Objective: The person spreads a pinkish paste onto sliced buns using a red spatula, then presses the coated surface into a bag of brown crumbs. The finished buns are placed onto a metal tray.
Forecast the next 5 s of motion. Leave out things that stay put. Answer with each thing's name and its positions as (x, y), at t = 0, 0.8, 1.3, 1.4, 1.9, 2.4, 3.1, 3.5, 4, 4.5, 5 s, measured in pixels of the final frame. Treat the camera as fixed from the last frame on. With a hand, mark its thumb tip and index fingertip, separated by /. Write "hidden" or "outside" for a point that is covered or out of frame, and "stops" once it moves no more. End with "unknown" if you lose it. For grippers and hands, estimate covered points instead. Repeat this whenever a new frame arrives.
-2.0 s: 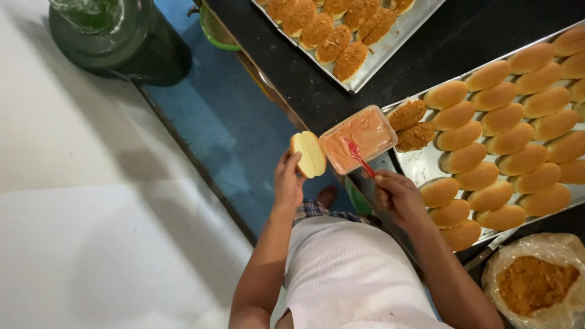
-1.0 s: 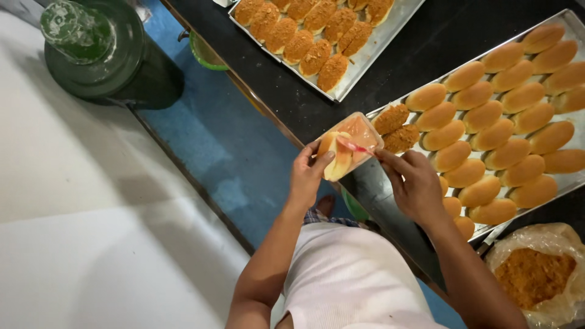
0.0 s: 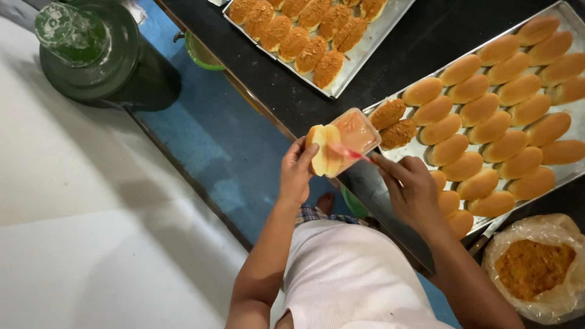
sliced oval bun: (324, 151) (284, 164) (278, 167) (278, 168) (277, 172) (310, 161) (313, 158) (280, 159) (279, 165) (329, 157) (329, 151)
red spatula: (355, 155) (339, 175) (334, 175) (337, 165) (333, 165) (329, 152) (332, 164) (341, 158) (334, 169) (349, 142) (349, 167)
left hand: (318, 144)/(313, 137) (257, 158)/(275, 156) (252, 164)/(270, 159) (253, 164)/(271, 159) (254, 166)/(268, 163) (303, 156)/(301, 150) (307, 152)/(303, 148) (253, 154)/(274, 143) (257, 161)/(279, 153) (316, 143)/(329, 143) (315, 143)/(329, 139)
right hand: (382, 171)/(376, 158) (354, 183)/(351, 180) (351, 188)/(348, 187) (353, 180)/(349, 179) (350, 175)/(345, 175) (351, 166)/(345, 156) (362, 177)/(350, 168) (356, 165)/(355, 161) (351, 176)/(348, 175) (377, 164)/(373, 154) (375, 183)/(371, 169)

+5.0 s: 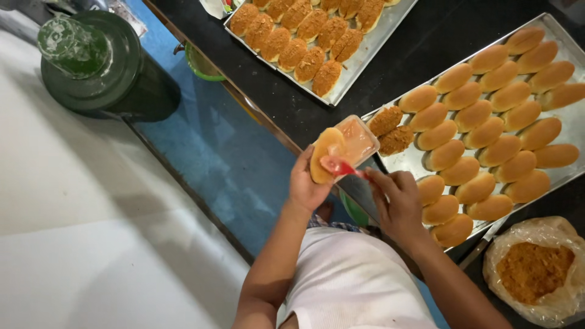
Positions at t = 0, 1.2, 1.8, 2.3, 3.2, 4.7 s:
sliced oval bun: (327, 155) (335, 163) (339, 162) (333, 158) (327, 154) (325, 156)
red spatula: (347, 169) (362, 151) (337, 176) (333, 183) (350, 152) (370, 156)
left hand: (313, 147)/(327, 143) (292, 150)/(332, 141) (288, 153)/(337, 144) (282, 152)/(332, 138) (273, 155)/(321, 134) (270, 159)/(321, 140)
right hand: (373, 184)/(369, 171) (389, 168)/(384, 160) (371, 189)/(358, 180) (365, 195)/(354, 189) (379, 172)/(372, 166) (401, 164)/(396, 152)

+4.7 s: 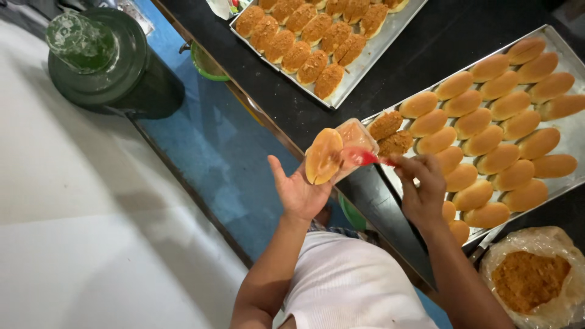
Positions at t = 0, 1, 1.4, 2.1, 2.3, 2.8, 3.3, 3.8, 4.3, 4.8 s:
sliced oval bun: (324, 156) (332, 166) (326, 153) (324, 152) (321, 151) (324, 154) (322, 162) (320, 163) (313, 154) (389, 176)
red spatula: (368, 158) (373, 137) (338, 179) (347, 154) (333, 179) (347, 149) (366, 138) (346, 145) (340, 155) (340, 162)
left hand: (269, 158)/(320, 141) (275, 159)/(330, 146) (271, 154)/(321, 133) (271, 155)/(318, 133) (267, 156)/(315, 132) (271, 158)/(317, 140) (271, 156)/(320, 145) (271, 159)/(316, 146) (270, 144)/(308, 130) (360, 148)/(388, 150)
right hand: (399, 166)/(394, 154) (401, 148)/(397, 139) (367, 188)/(356, 181) (378, 171)/(372, 170) (370, 189)/(354, 180) (374, 161)/(367, 154) (392, 146)/(386, 136) (368, 151)/(365, 140) (351, 171)/(350, 166) (478, 249)/(485, 244)

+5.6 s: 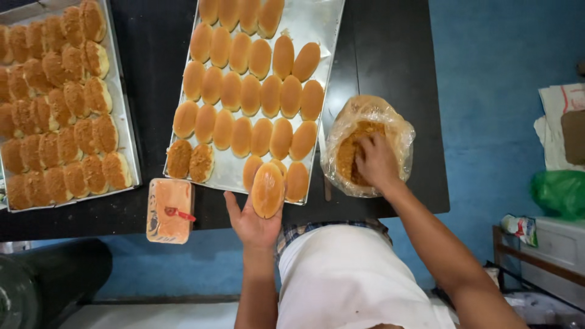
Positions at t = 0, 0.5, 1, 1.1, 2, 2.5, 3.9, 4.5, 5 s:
sliced oval bun: (268, 190) (271, 184) (265, 178) (265, 178) (263, 186) (265, 188) (270, 192) (284, 186) (294, 178)
left hand: (224, 192)/(258, 169) (228, 186)/(261, 163) (220, 181)/(253, 155) (220, 181)/(252, 156) (219, 191)/(251, 163) (220, 192)/(253, 165) (227, 196)/(260, 173) (241, 186)/(272, 164) (254, 175)/(286, 156)
right hand: (359, 156)/(360, 140) (360, 144)/(363, 117) (367, 142)/(372, 120) (369, 142)/(372, 121) (375, 172)/(365, 151) (332, 164)/(334, 145) (354, 142)/(351, 134) (357, 143)/(352, 132) (364, 152)/(358, 148)

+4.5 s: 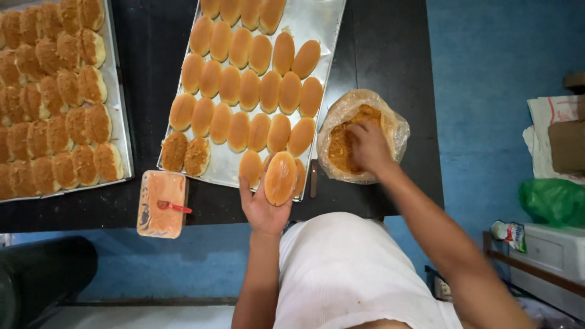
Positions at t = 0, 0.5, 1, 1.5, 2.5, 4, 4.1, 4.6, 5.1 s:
sliced oval bun: (281, 178) (292, 171) (302, 169) (305, 170) (325, 161) (344, 140) (340, 136) (356, 137) (347, 140)
left hand: (237, 177)/(270, 157) (251, 166)/(283, 148) (262, 159)/(296, 146) (267, 157)/(300, 146) (292, 145)/(322, 136) (346, 158)/(344, 149) (340, 151)/(337, 145) (361, 151)/(362, 137) (350, 162)/(347, 150)
right hand: (353, 141)/(350, 130) (361, 149)/(355, 146) (368, 138)/(363, 131) (365, 136)/(361, 128) (376, 111)/(371, 103) (389, 151)/(389, 145) (390, 150)/(390, 145) (380, 152)/(380, 146) (385, 153)/(384, 147)

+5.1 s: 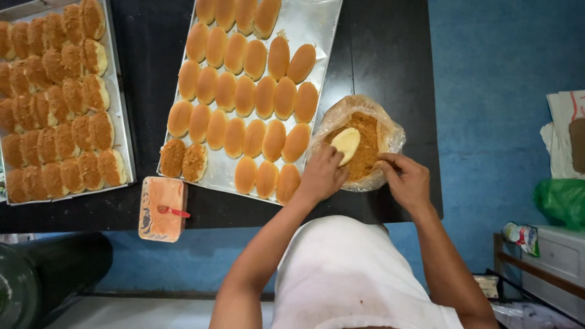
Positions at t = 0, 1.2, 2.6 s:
sliced oval bun: (344, 147) (361, 152) (212, 169)
left hand: (347, 169)/(344, 156) (361, 170)/(360, 165) (202, 197)/(207, 191)
right hand: (381, 162)/(380, 156) (383, 153)/(385, 145) (354, 165)/(358, 160)

